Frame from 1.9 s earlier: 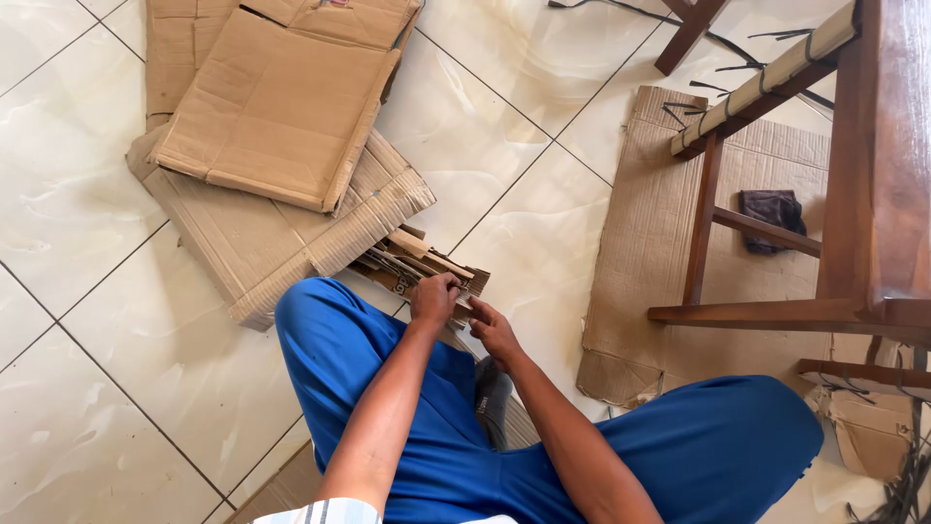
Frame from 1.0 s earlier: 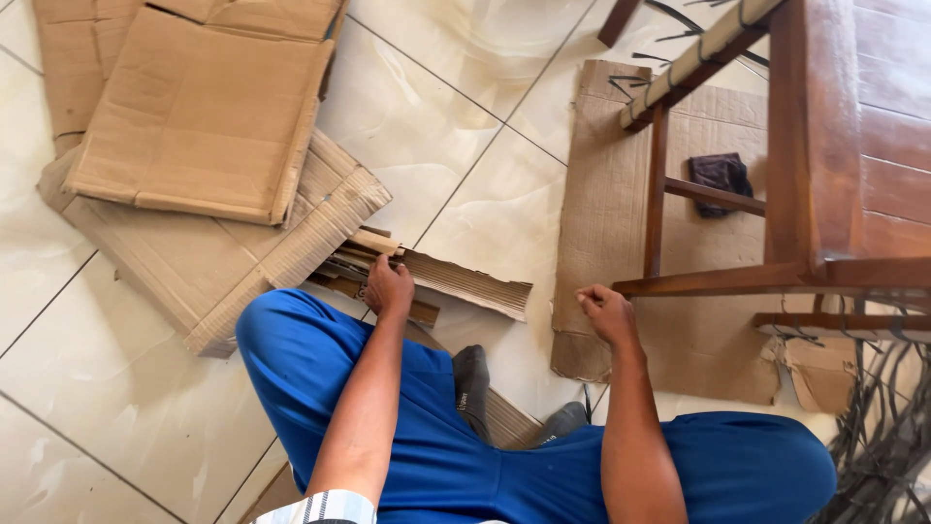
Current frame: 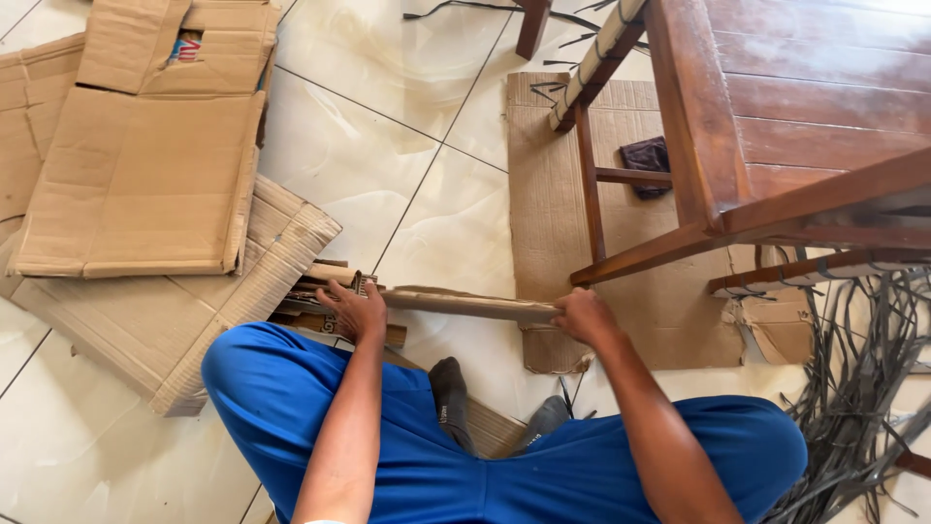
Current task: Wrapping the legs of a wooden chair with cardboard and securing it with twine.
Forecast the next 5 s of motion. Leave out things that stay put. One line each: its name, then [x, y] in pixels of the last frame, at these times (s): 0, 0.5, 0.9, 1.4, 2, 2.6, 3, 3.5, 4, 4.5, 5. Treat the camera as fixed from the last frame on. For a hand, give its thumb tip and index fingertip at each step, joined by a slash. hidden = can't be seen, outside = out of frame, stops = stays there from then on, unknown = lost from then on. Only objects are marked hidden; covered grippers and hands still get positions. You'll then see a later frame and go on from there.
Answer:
corrugated cardboard strip: [468, 304] [512, 251] [592, 273] [565, 252] [663, 285] [660, 262] [663, 255] [660, 256] [662, 271] [679, 302] [688, 305]
left hand: [366, 282]/[333, 281] [493, 235]/[497, 218] [603, 264]/[602, 257] [524, 218]/[524, 217] [661, 312]/[666, 279] [655, 249]/[659, 218] [674, 269]/[669, 242] [682, 273]/[672, 245] [687, 285]/[677, 260] [708, 321]/[701, 295] [711, 330]/[708, 301]
right hand: [558, 321]/[560, 317] [560, 337]/[564, 333] [559, 336]/[560, 320] [629, 335]/[637, 309] [693, 292]/[722, 267] [677, 265]/[707, 252] [674, 273]/[700, 251] [641, 336]/[652, 321] [631, 361]/[634, 349] [622, 418]/[621, 417] [622, 422]/[618, 428]

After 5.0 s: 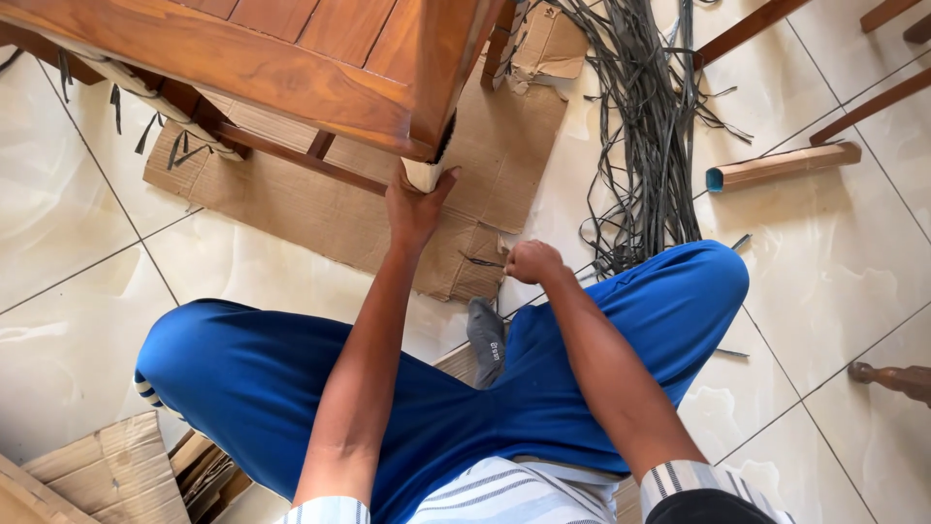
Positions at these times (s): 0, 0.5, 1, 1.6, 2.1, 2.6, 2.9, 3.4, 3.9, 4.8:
corrugated cardboard strip: [423, 173] [419, 179] [422, 175] [417, 178] [412, 176] [404, 184] [405, 189] [406, 192] [405, 188] [405, 177]
piece of black twine: [486, 263] [489, 292] [523, 207] [477, 214] [460, 241] [466, 237] [461, 245] [457, 244] [450, 238] [415, 192]
left hand: [458, 174]/[432, 152] [453, 173]/[432, 157] [453, 173]/[436, 156] [449, 182]/[434, 162] [439, 190]/[439, 175] [421, 212]/[366, 150] [396, 202]/[383, 164] [386, 174]/[388, 170] [346, 189]/[364, 191] [396, 188]/[391, 189]
right hand: [508, 269]/[512, 273] [495, 300]/[501, 305] [526, 154]/[526, 160] [451, 147]/[449, 147] [396, 203]/[411, 145] [401, 202]/[409, 154] [393, 200]/[403, 152] [398, 203]/[406, 153] [391, 192]/[416, 140] [402, 187]/[426, 153]

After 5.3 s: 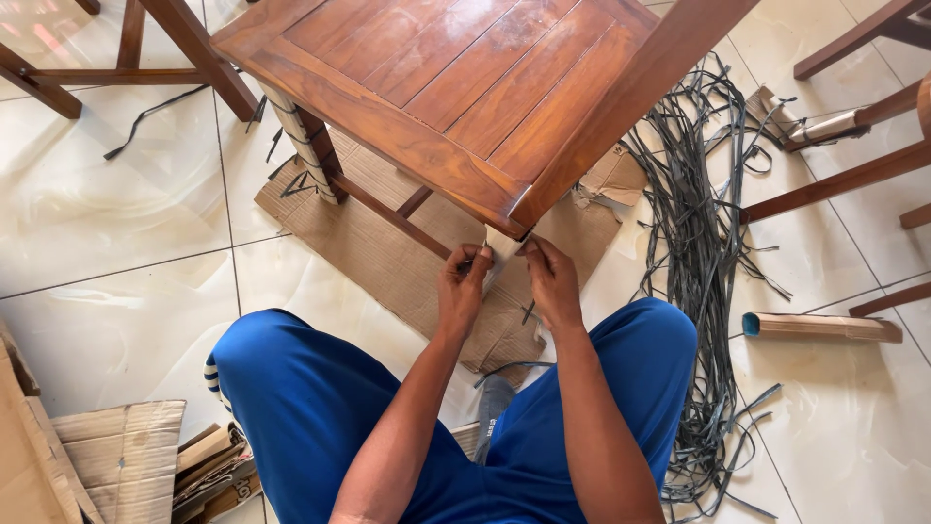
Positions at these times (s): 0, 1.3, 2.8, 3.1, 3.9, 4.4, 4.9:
piece of black twine: [505, 255] [503, 273] [501, 274] [499, 279] [501, 271] [498, 274] [505, 280]
left hand: [491, 249]/[492, 257] [498, 276]/[501, 284] [489, 303]/[493, 297] [499, 295]/[496, 292] [496, 275]/[497, 277] [496, 292]/[499, 279] [497, 289]/[496, 286]
right hand: [531, 250]/[514, 249] [509, 274]/[506, 277] [511, 285]/[507, 281] [506, 290]/[504, 286] [506, 282]/[510, 283] [507, 287]/[500, 286] [532, 283]/[528, 278]

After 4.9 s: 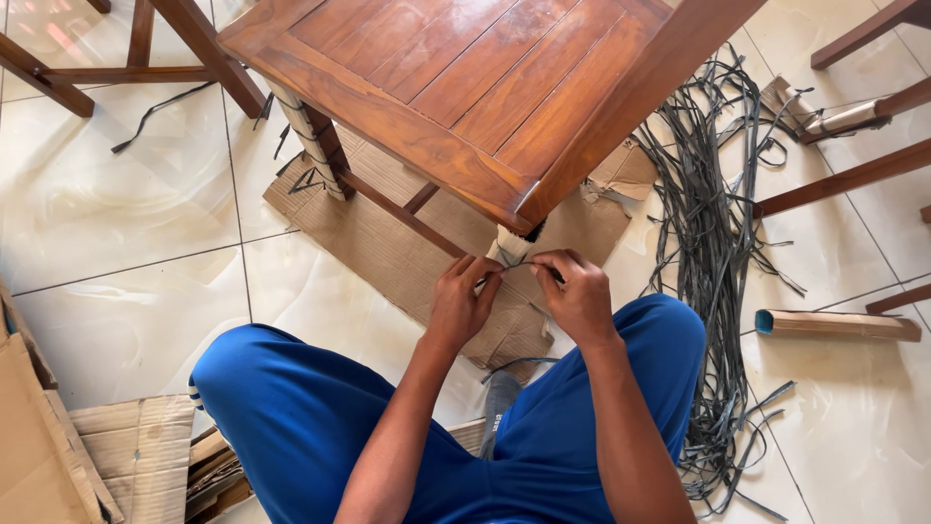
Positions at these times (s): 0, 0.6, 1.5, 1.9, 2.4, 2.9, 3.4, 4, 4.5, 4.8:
right hand: [538, 266]/[534, 261] [537, 245]/[538, 246] [524, 271]/[521, 258] [515, 263]/[510, 255] [517, 266]/[514, 258] [522, 267]/[526, 264] [521, 271]/[518, 262] [514, 273]/[512, 265] [509, 273]/[512, 266] [507, 277]/[510, 274]

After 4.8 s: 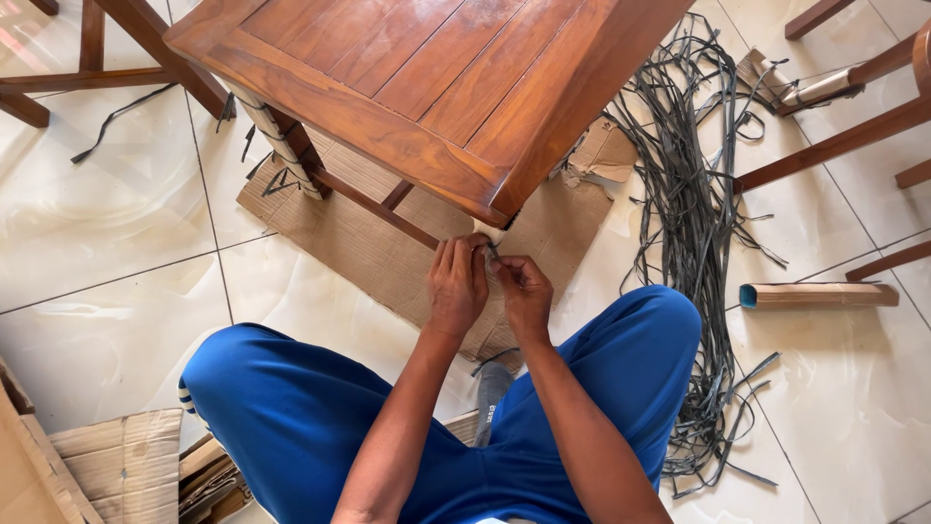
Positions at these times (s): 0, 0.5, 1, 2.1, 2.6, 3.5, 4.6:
piece of black twine: hidden hidden hidden [513, 337] [502, 344] [495, 312] [508, 248]
left hand: [482, 244]/[486, 244] [492, 248]/[490, 247] [497, 244]/[493, 247] [508, 335]/[503, 330] [507, 330]/[502, 327] [497, 301]/[497, 299] [468, 227]/[475, 211]
right hand: [492, 265]/[495, 262] [492, 267]/[493, 263] [489, 271]/[489, 266] [577, 291]/[589, 286] [587, 292]/[596, 286] [504, 285]/[500, 288] [506, 221]/[504, 224]

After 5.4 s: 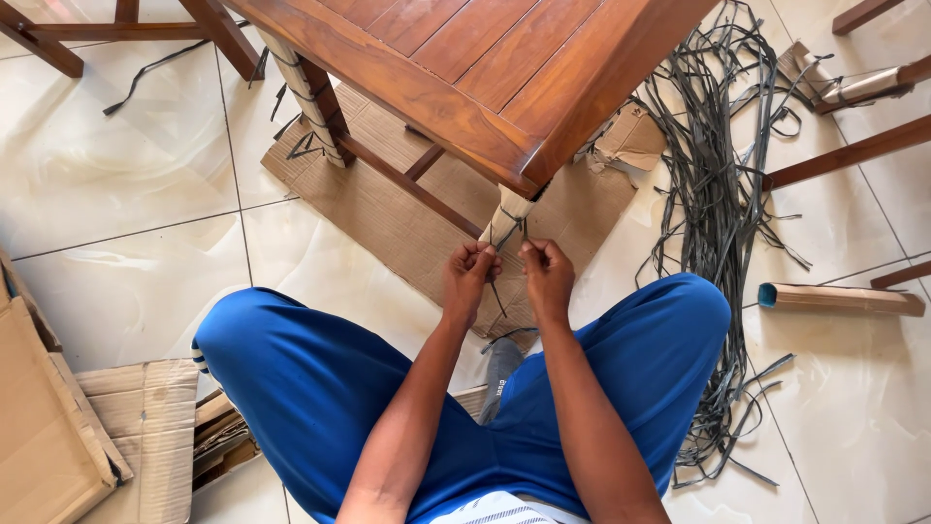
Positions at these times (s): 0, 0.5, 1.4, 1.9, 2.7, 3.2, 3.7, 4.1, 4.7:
piece of black twine: [495, 269] [502, 269] [504, 261] [511, 250] [504, 249] [504, 237] stops
left hand: [493, 248]/[491, 248] [503, 252]/[501, 253] [515, 269]/[515, 262] [507, 274]/[513, 266] [478, 234]/[501, 250] [501, 245]/[503, 248] [499, 259]/[503, 244] [501, 260]/[491, 264] [490, 250]/[488, 256]
right hand: [524, 248]/[522, 246] [507, 267]/[506, 269] [510, 252]/[513, 250] [519, 255]/[508, 245] [514, 256]/[506, 251] [513, 245]/[516, 244] [512, 254]/[505, 249] [519, 243]/[519, 235] [531, 228]/[533, 219]

